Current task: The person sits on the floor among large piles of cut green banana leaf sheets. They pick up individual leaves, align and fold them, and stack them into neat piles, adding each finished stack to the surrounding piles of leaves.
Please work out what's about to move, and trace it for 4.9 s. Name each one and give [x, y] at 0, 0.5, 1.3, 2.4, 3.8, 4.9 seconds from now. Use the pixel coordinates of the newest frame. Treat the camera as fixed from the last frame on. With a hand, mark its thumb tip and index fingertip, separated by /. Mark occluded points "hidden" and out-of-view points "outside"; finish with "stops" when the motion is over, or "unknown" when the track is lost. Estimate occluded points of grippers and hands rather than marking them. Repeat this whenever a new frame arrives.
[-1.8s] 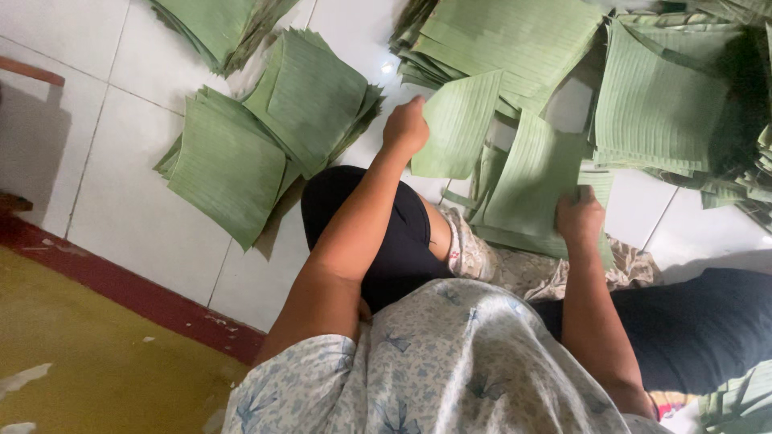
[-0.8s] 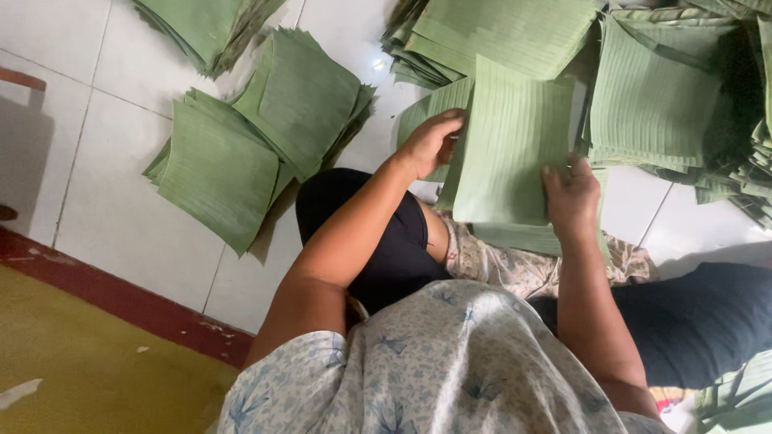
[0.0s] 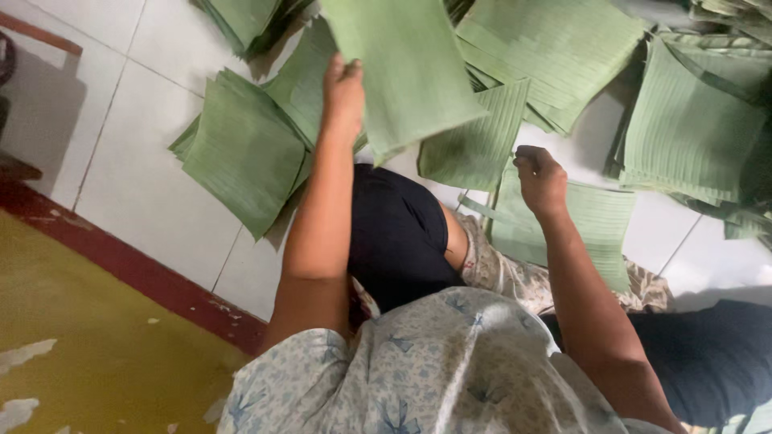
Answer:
rounded banana leaf piece: [474, 142] [455, 134] [684, 207] hidden hidden hidden
thin bunch of square banana leaf sheets: [402, 66] [337, 86] [327, 87] [334, 89] stops
small stack of banana leaf sheets: [569, 229] [569, 229] [569, 229] [566, 222] [602, 151] [541, 191]
left hand: [361, 57]/[360, 41] [305, 83]/[295, 81] [400, 119]/[397, 98] [487, 203]/[484, 205] [515, 151]/[525, 136] [519, 171]/[524, 158]
right hand: [521, 158]/[522, 147] [508, 140]/[520, 125] [729, 241]/[726, 233] [561, 206]/[574, 171] [573, 176]/[583, 165] [585, 182]/[571, 178]

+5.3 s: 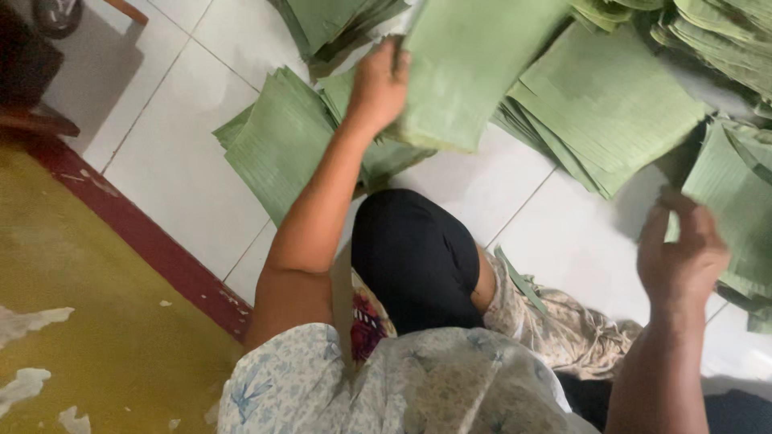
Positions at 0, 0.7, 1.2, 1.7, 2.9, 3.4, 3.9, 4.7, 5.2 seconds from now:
small stack of banana leaf sheets: [470, 66] [340, 2] outside stops
thick bundle of banana leaf sheets: [736, 199] [736, 199] [736, 199] [721, 210] [636, 237] [637, 272] [694, 312] [608, 213] [606, 204]
small banana leaf piece: hidden hidden hidden hidden hidden [610, 255] [585, 226] [586, 269] [586, 269]
left hand: [406, 61]/[406, 46] outside [428, 61]/[420, 37] [541, 248]/[541, 225] [591, 339]/[624, 272] [579, 229]/[591, 213] [540, 189]/[553, 179] [557, 203]/[561, 194] [548, 186]/[559, 166]
right hand: [656, 212]/[657, 202] [552, 253]/[549, 250] [579, 230]/[577, 224] [645, 257]/[669, 216] [666, 304]/[660, 282] [641, 279]/[712, 264] [730, 333]/[755, 327] [627, 241]/[648, 230] [612, 215]/[625, 196]

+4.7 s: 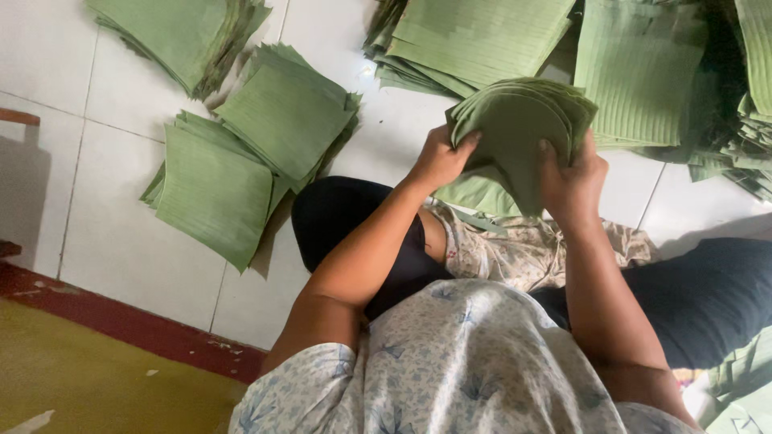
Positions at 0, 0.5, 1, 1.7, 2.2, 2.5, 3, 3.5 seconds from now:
thick bundle of banana leaf sheets: [521, 127] [519, 119] [477, 74] [496, 86] [499, 103] [478, 105] [491, 101] [485, 88]
small banana leaf piece: [480, 193] [480, 193] [480, 193] outside hidden hidden hidden hidden
few pale banana leaf sheets: hidden hidden hidden hidden hidden hidden [508, 62] [649, 159]
left hand: [479, 137]/[480, 127] [465, 125]/[466, 102] [424, 100]/[422, 72] [435, 107]/[441, 82] [453, 112]/[448, 106] [451, 112]/[452, 97] [451, 111]/[450, 97] [439, 102]/[443, 79]
right hand: [545, 145]/[559, 127] [529, 127]/[534, 105] [517, 154]/[535, 121] [735, 260]/[763, 262] unknown

